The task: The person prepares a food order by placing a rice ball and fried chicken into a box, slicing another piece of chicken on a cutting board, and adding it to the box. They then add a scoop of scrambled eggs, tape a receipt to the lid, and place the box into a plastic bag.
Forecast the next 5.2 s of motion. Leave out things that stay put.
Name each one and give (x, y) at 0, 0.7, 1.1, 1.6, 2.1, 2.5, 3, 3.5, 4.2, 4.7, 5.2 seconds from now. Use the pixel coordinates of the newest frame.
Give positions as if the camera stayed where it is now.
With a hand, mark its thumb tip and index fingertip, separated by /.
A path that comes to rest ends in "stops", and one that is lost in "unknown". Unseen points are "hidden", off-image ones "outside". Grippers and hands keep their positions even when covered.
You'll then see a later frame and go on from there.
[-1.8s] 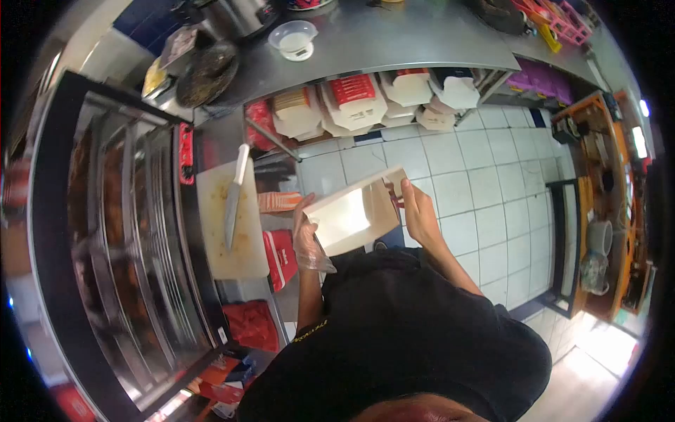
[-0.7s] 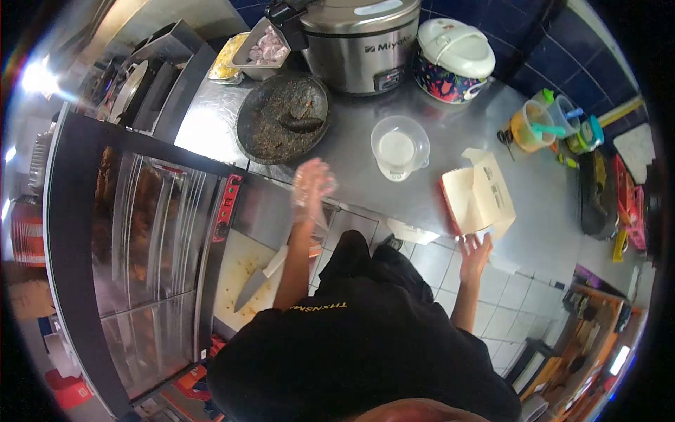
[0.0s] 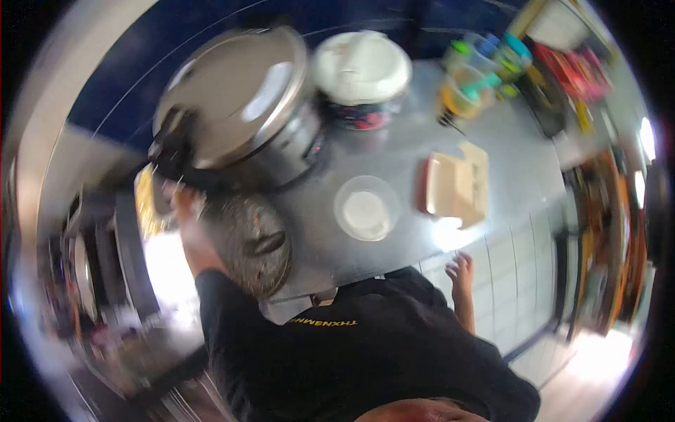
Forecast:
red and cream takeout box: (455, 186) (453, 186) (453, 212) stops
small plastic-wrapped food packet: hidden (169, 241) (434, 215) (443, 223) (447, 207) stops
fried chicken piece: hidden hidden hidden hidden hidden hidden hidden hidden (184, 372) (252, 343) (439, 218)
sliding glass warmer door: (214, 410) (214, 410) (214, 410) (214, 410) (214, 410) (217, 413) outside stops
left hand: (196, 182)/(187, 172) (181, 219)/(175, 213) (466, 221)/(466, 201) (464, 235)/(464, 226) (215, 401)/(215, 400) (198, 385)/(200, 389) (201, 406)/(199, 409) (174, 377)/(170, 380) (199, 404)/(194, 402) (271, 389)/(270, 365) (473, 222)/(459, 217)
right hand: (460, 255)/(460, 251) (451, 213)/(459, 216) (466, 235)/(476, 223) (470, 235)/(477, 221) (426, 275)/(429, 255) (417, 285)/(421, 268) (402, 295)/(403, 279) (407, 296)/(408, 281) (413, 292)/(411, 279) (434, 276)/(430, 266) (467, 251)/(462, 244)

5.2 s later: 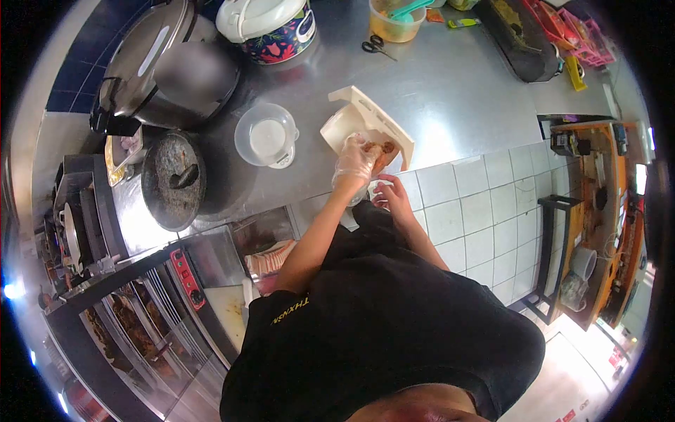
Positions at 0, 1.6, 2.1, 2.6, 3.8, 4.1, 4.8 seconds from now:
red and cream takeout box: (365, 130) (387, 123) (399, 130) (422, 118) (453, 72) stops
fried chicken piece: (382, 154) (414, 137) (414, 137) (414, 137) (414, 137) (414, 137) hidden
sliding glass warmer door: (158, 369) (161, 354) (145, 336) (157, 341) stops
left hand: (378, 145)/(365, 141) (133, 323)/(136, 321) (141, 287)/(143, 286) (342, 253)/(345, 246) (267, 375)/(262, 356) (241, 378)/(227, 361) (216, 385)/(205, 361)
right hand: (382, 182)/(379, 175) (381, 152)/(384, 145) (425, 164)/(420, 156) (460, 147)/(453, 141) (253, 357)/(245, 348) (260, 367)/(252, 360) (217, 346)/(212, 342)

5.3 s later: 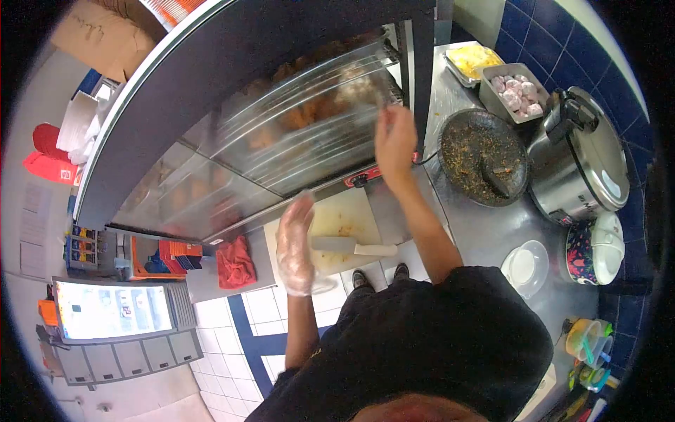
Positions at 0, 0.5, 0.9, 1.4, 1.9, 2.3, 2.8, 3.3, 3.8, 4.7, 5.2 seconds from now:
breaded chicken cutlet: hidden hidden hidden (350, 158) (313, 256) stops
white-handled knife: (348, 247) (348, 247) (348, 247) (348, 245) (349, 236) (327, 266) (321, 260) (319, 263) (312, 266) (330, 261) (331, 260)
sliding glass warmer door: (293, 121) (252, 182) stops
left hand: (302, 225)/(298, 195) (350, 47)/(328, 34) (334, 21)/(309, 17) (345, 160)/(318, 134) (310, 259)/(299, 240) (298, 226)/(294, 218) (320, 218)/(317, 215) (312, 221)/(310, 219) (304, 224)/(302, 222) (330, 218)/(329, 215) (332, 221)/(330, 221)
right hand: (382, 111)/(390, 107) (324, 185)/(329, 170) (361, 214)/(367, 202) (363, 252)/(362, 239) (362, 259)/(370, 249) (323, 281)/(336, 284) (316, 276)/(330, 277) (312, 278)/(328, 279) (306, 282)/(321, 282) (319, 277)/(334, 279) (320, 275)/(335, 278)

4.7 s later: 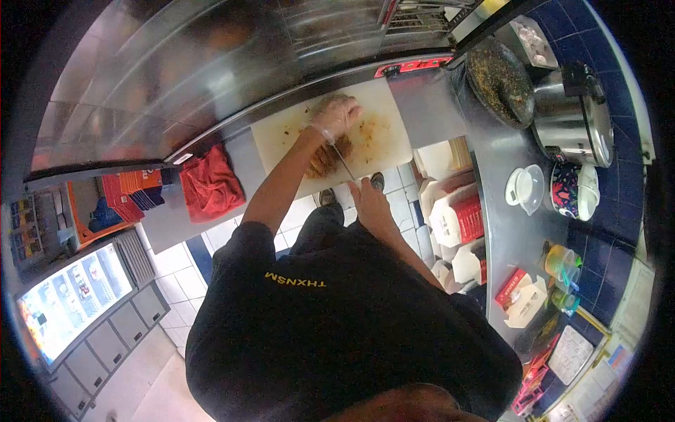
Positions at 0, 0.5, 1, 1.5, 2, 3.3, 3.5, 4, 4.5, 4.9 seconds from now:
white-handled knife: (345, 165) (344, 164) (352, 162) (363, 164) (351, 116) stops
blue and white takeout box: hidden hidden hidden hidden hidden (133, 172) (133, 172) (144, 161) (100, 214) (267, 307)
sliding glass warmer door: (290, 42) (290, 42) (290, 42) (290, 42) (281, 16) outside stops
left hand: (361, 109)/(354, 106) (357, 114)/(351, 114) (367, 106)/(361, 105) (364, 107)/(358, 107) (272, 194)/(270, 197) (169, 244)/(175, 243) (155, 210)/(162, 206) (162, 182)/(162, 179) (178, 181)/(171, 175) (263, 200)/(261, 182)
right hand: (350, 183)/(364, 185) (348, 181)/(362, 184) (355, 183)/(369, 186) (365, 185)/(381, 183) (394, 40)/(404, 45) (181, 118)/(182, 111) (118, 227)/(116, 222) (140, 196)/(141, 189) (102, 225)/(99, 214) (292, 333)/(291, 316)

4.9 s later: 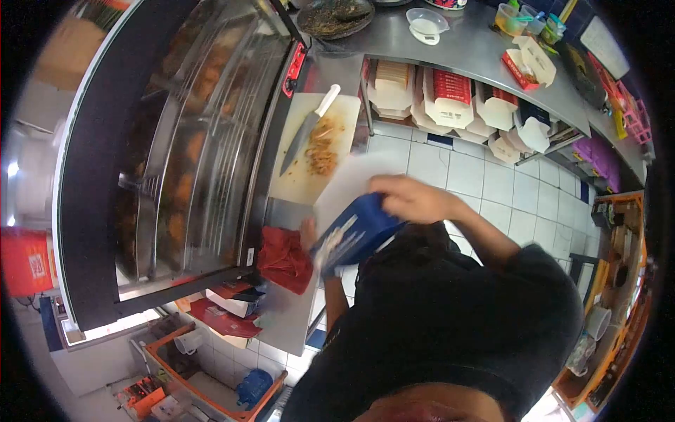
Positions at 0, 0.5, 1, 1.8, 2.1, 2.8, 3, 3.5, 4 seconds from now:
breaded chicken cutlet: (321, 151) (321, 151) (322, 145) (446, 39) (472, 48) (467, 47) stops
blue and white takeout box: (356, 216) (501, 170) (470, 110) (479, 47) stops
red cooler lid: hidden (329, 209) (329, 209) (329, 209) (329, 209) (329, 209) (329, 209) (293, 190) (331, 200)
left hand: (325, 225)/(311, 216) (346, 145)/(327, 117) (343, 133)/(331, 119) (465, 31)/(453, 22) (487, 46)/(478, 33) (391, 152)/(386, 149) (354, 200)/(348, 201) (320, 168)/(316, 167) (319, 183)/(313, 175)
right hand: (387, 206)/(375, 200) (513, 171)/(510, 172) (482, 108)/(482, 110) (488, 66)/(485, 61) (494, 63)/(490, 58) (469, 127)/(468, 119) (438, 178)/(437, 172) (418, 241)/(418, 237) (418, 243)/(417, 238)

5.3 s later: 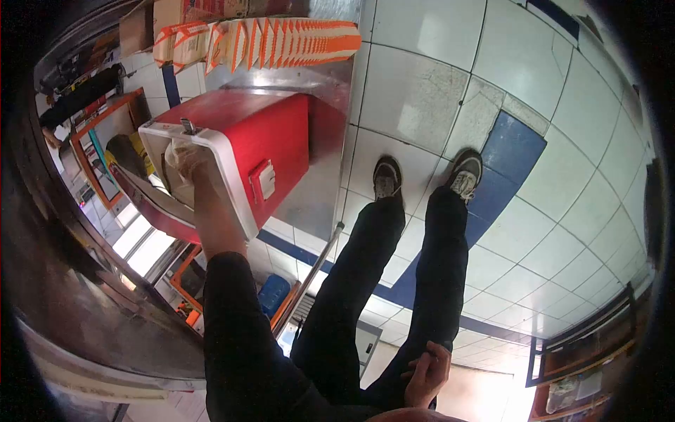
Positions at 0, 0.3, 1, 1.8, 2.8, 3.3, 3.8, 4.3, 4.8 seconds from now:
left hand: (171, 152)/(173, 159) (217, 174)/(193, 164) unknown
right hand: (426, 354)/(429, 343) (433, 350)/(437, 340) (553, 421)/(564, 406) unknown

